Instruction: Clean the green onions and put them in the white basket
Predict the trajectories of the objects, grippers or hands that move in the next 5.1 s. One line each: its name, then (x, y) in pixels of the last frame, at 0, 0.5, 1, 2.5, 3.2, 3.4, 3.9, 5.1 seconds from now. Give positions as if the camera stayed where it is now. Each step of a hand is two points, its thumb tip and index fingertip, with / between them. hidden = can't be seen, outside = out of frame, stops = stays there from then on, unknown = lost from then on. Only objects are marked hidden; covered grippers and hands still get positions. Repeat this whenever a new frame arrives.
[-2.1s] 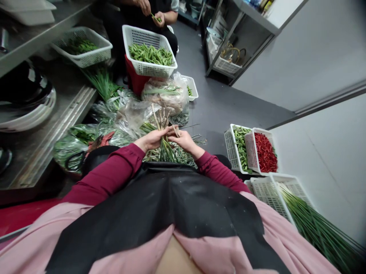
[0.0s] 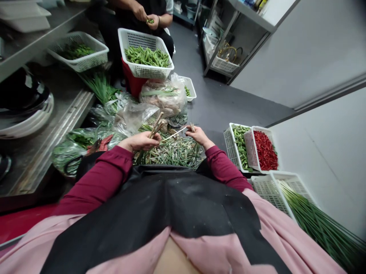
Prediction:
small bunch of green onions: (152, 137) (149, 137) (155, 138) (164, 138) (162, 137) (157, 136) (149, 131) (163, 140)
peeled green onions: (196, 141) (201, 139) (188, 144) hidden (192, 143) (201, 136) (190, 144) (183, 147)
left hand: (161, 145)/(159, 143) (159, 144)/(156, 143) (166, 143)/(164, 142) (175, 138)/(173, 142) (168, 136)/(165, 137) (161, 136)/(158, 138) (155, 129)/(154, 131) (171, 141)/(171, 142)
right hand: (185, 134)/(183, 128) (193, 127)/(193, 129) (181, 129)/(179, 133) unknown

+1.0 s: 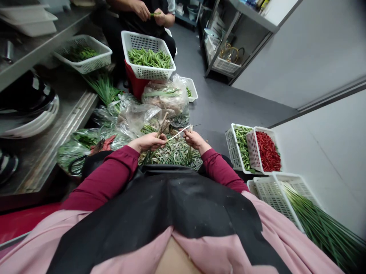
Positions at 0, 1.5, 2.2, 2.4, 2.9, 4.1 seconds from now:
small bunch of green onions: (157, 139) (166, 138) (164, 137) (159, 136) (151, 131) (165, 140)
peeled green onions: (189, 145) hidden (193, 144) (203, 137) (192, 144) (185, 147)
left hand: (168, 143)/(166, 143) (177, 139)/(175, 142) (170, 137)/(167, 138) (163, 136)/(160, 138) (157, 130)/(156, 131) (173, 141)/(173, 142)

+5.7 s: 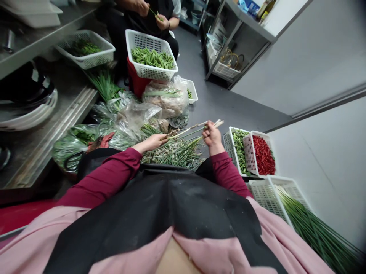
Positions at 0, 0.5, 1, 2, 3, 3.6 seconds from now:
small bunch of green onions: (167, 138) (154, 133) (159, 135) (170, 139) (168, 138) (177, 138)
peeled green onions: (197, 141) (217, 140) (208, 149) (182, 150) (196, 148) (200, 138)
left hand: (170, 141)/(167, 143) (156, 134)/(155, 137) unknown
right hand: (205, 121)/(208, 125) (220, 122)/(220, 127) (195, 146)/(194, 145) (170, 141)/(172, 142) (195, 128)/(194, 129) (219, 113)/(217, 119)

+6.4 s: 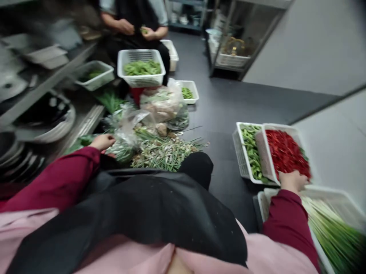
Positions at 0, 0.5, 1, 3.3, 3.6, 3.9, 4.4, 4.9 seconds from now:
large bunch of green onions: hidden (145, 135) (145, 135) hidden (151, 119) (157, 116) (154, 118) (166, 88)
clear plastic bag: (140, 123) (140, 123) (136, 126) (121, 113) (124, 110) (125, 109) (124, 109) hidden
left hand: (115, 141)/(113, 144) (111, 148)/(110, 149) (126, 128)/(129, 132) (94, 101)/(102, 101) (92, 101)/(99, 101) (91, 100)/(99, 99) (89, 97)/(97, 97) unknown
right hand: (281, 166)/(286, 163) (156, 135)/(155, 134) (143, 142)/(147, 145) unknown

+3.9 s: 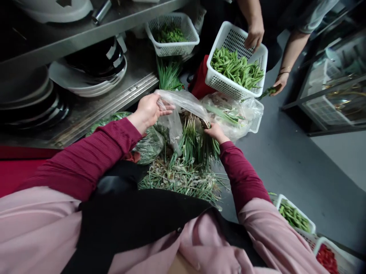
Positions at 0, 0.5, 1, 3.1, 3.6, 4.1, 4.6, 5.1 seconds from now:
large bunch of green onions: (208, 141) (207, 148) (268, 150) (253, 244) (247, 242) outside outside outside
clear plastic bag: (181, 110) (180, 110) hidden (168, 125) stops
right hand: (204, 132)/(204, 130) (207, 145)/(204, 141) (267, 143)/(264, 136) (238, 239)/(240, 229) (235, 227)/(237, 220) (295, 254)/(272, 243) (229, 251)/(228, 259) (226, 255)/(228, 259)

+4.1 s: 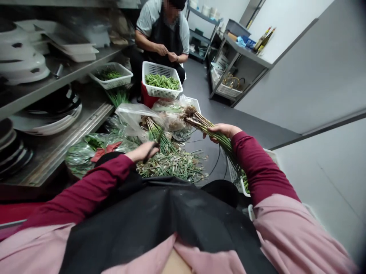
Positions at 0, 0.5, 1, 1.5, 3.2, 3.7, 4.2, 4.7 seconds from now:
large bunch of green onions: (217, 135) (206, 159) (207, 164) (208, 167) (209, 166) (226, 153) (187, 145) (170, 150)
black scissors: hidden (165, 159) (171, 161) (171, 161) (170, 162) (127, 139) (114, 125) (97, 147)
right hand: (207, 130)/(205, 137) (192, 153)/(195, 158) (195, 159)/(198, 162) (193, 161)/(198, 164) (193, 165)/(194, 164) (215, 139)/(218, 140) (187, 132)/(186, 136) (175, 136)/(173, 143)

